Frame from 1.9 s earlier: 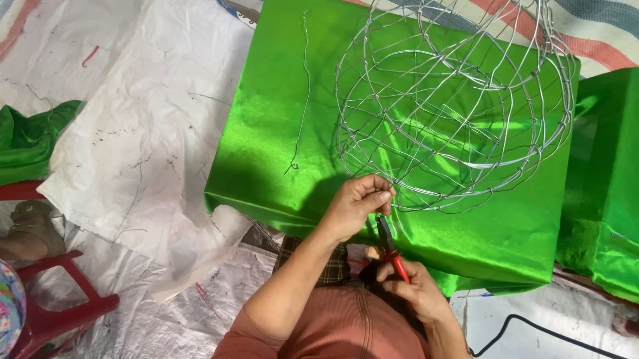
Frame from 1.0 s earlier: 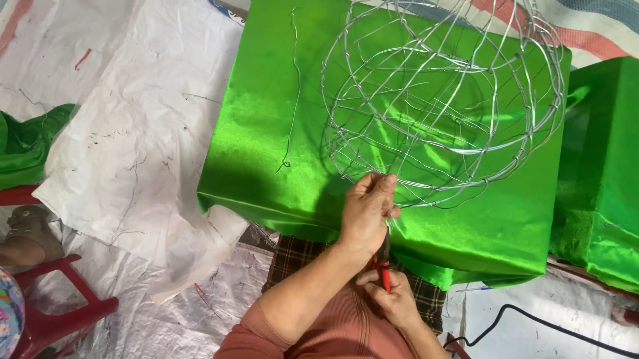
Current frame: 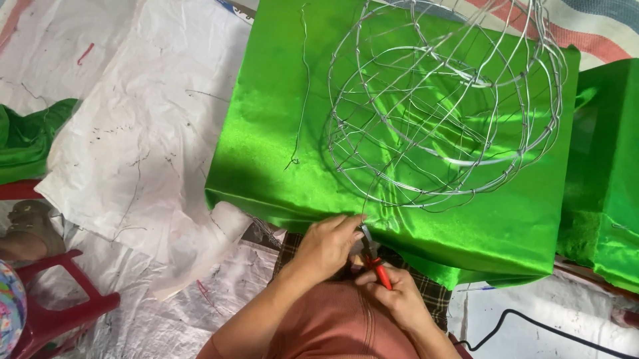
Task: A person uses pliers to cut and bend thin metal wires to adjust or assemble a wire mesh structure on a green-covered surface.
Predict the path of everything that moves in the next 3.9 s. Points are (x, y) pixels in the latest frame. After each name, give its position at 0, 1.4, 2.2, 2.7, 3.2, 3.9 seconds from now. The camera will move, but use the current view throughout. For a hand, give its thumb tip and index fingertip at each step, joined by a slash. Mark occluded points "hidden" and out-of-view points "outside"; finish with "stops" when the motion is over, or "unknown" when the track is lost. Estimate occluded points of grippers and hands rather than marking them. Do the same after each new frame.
red-handled pliers: (375, 259) (368, 262) (364, 264) (360, 261) (371, 273) (377, 268)
wire mesh cage frame: (448, 98) (443, 107) (440, 115) (443, 118) (445, 123) (448, 128)
left hand: (358, 234)/(364, 214) (333, 234)/(331, 237) (325, 239)/(322, 250) (338, 245)/(337, 250) (343, 251)/(344, 219) (348, 236)/(350, 220)
right hand: (368, 286)/(357, 281) (364, 283)/(371, 283) (361, 284)/(369, 278) (354, 284)/(370, 291) (369, 304)/(356, 295) (384, 299)/(369, 293)

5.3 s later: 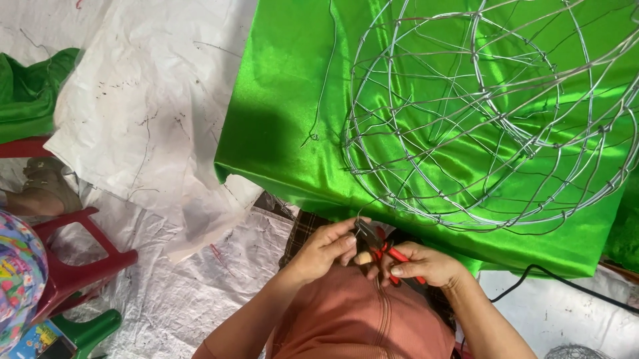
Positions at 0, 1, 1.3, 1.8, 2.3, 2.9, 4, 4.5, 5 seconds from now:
red-handled pliers: (383, 252) (382, 246) (381, 247) (381, 250) (378, 247) (376, 245) (379, 243) (376, 242) (373, 240)
left hand: (352, 239)/(366, 218) (372, 241)/(371, 226) (369, 237)/(367, 215) (361, 206)/(364, 202) (360, 204)/(365, 204) (345, 233)/(348, 207) (340, 228)/(346, 211) (343, 222)/(348, 224) (341, 220)/(349, 229)
right hand: (389, 275)/(382, 280) (385, 266)/(367, 251) (377, 269)/(379, 270) (381, 267)/(375, 258) (378, 260)/(382, 240) (381, 270)/(365, 248) (384, 267)/(377, 232) (384, 267)/(371, 257) (382, 269)/(376, 263)

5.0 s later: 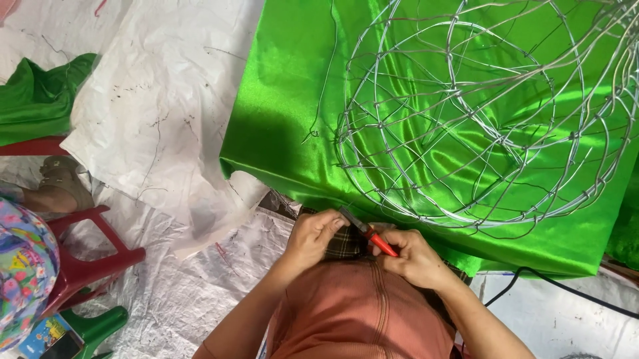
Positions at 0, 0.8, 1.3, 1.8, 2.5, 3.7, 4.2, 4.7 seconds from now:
red-handled pliers: (372, 236) (378, 235) (381, 239) (383, 244) (376, 249) (400, 268) (440, 291) (438, 290)
wire mesh cage frame: (489, 110) (490, 110) (490, 109) (489, 111) (490, 111) (488, 113) (515, 104) (514, 113)
left hand: (340, 215)/(348, 224) (344, 223)/(354, 225) (347, 228)/(360, 232) (345, 229)/(357, 232) (341, 238)/(352, 246) (362, 217)/(369, 212) (438, 229)/(444, 223) (439, 230)/(446, 230)
right hand: (381, 265)/(375, 259) (378, 254)/(377, 249) (380, 260)/(378, 251) (383, 269)/(380, 262) (374, 271)/(374, 266) (411, 299)/(400, 290) (449, 315)/(438, 303) (444, 312)/(437, 305)

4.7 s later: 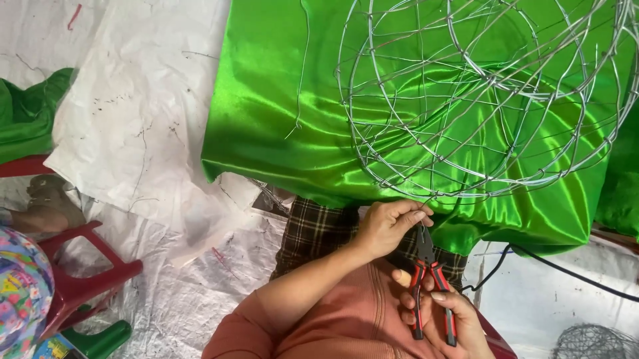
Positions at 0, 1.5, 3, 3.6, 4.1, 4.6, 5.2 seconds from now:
red-handled pliers: (428, 273) (437, 287) (440, 255) (564, 188) (580, 175) (568, 151) (583, 156)
wire mesh cage frame: (486, 88) (495, 86) (493, 66) (491, 52) (490, 42) (485, 41) (484, 36)
left hand: (424, 212)/(431, 213) (370, 213)/(399, 199) (410, 223)/(415, 203) (417, 210)/(426, 211) (405, 199)/(414, 204) (392, 196)/(402, 200) (389, 193)/(390, 214)
right hand: (435, 295)/(428, 288) (438, 322)/(441, 315) (420, 298)/(421, 280) (510, 211)/(532, 190) (540, 206)/(556, 191) (533, 180)/(567, 165) (398, 191)/(397, 172)

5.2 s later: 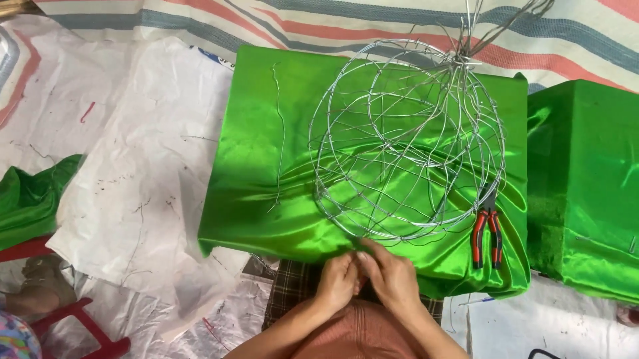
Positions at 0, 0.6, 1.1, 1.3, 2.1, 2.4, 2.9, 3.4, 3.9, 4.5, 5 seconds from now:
wire mesh cage frame: (409, 138) (412, 134) (413, 132) (411, 134) (419, 125) (424, 123) (434, 117) (434, 109) (439, 108) (445, 103) (445, 98)
left hand: (357, 257)/(359, 275) (368, 274)/(359, 287) (367, 280)/(373, 291) (373, 287)/(380, 294) (384, 228)/(391, 216) (405, 216)/(404, 210) (413, 205)/(419, 206) (402, 188)/(418, 177) (406, 227)/(421, 211) (413, 208)/(420, 199) (410, 207)/(421, 186)
right hand: (362, 256)/(361, 239) (365, 243)/(370, 256) (365, 263)/(363, 259) (363, 265)/(366, 264) (383, 255)/(373, 246) (380, 256)/(369, 246) (388, 241)/(382, 253) (396, 234)/(387, 240) (408, 228)/(402, 228) (410, 224)/(417, 205) (398, 222)/(400, 202)

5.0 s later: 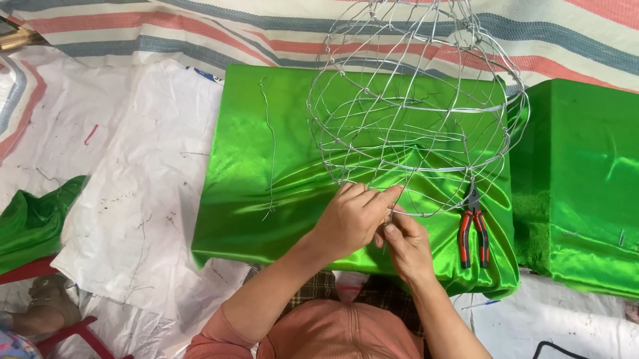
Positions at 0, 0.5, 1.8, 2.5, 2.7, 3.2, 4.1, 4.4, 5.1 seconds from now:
wire mesh cage frame: (417, 104) (410, 99) (403, 104) (411, 109) (411, 107) (406, 108) (405, 121) (403, 128) (403, 131)
left hand: (390, 211)/(399, 189) (387, 207)/(384, 191) (390, 214)/(378, 213) (394, 222)/(378, 222) (396, 219)/(380, 220) (400, 221)/(386, 221) (385, 234)/(376, 232) (385, 243)/(376, 238) (383, 246)/(379, 235)
right hand: (384, 226)/(384, 206) (408, 222)/(397, 203) (383, 228)/(369, 223) (382, 213)/(379, 210) (383, 212)/(381, 202) (407, 220)/(386, 221) (382, 219)/(371, 219) (385, 239)/(379, 234) (378, 241)/(385, 220)

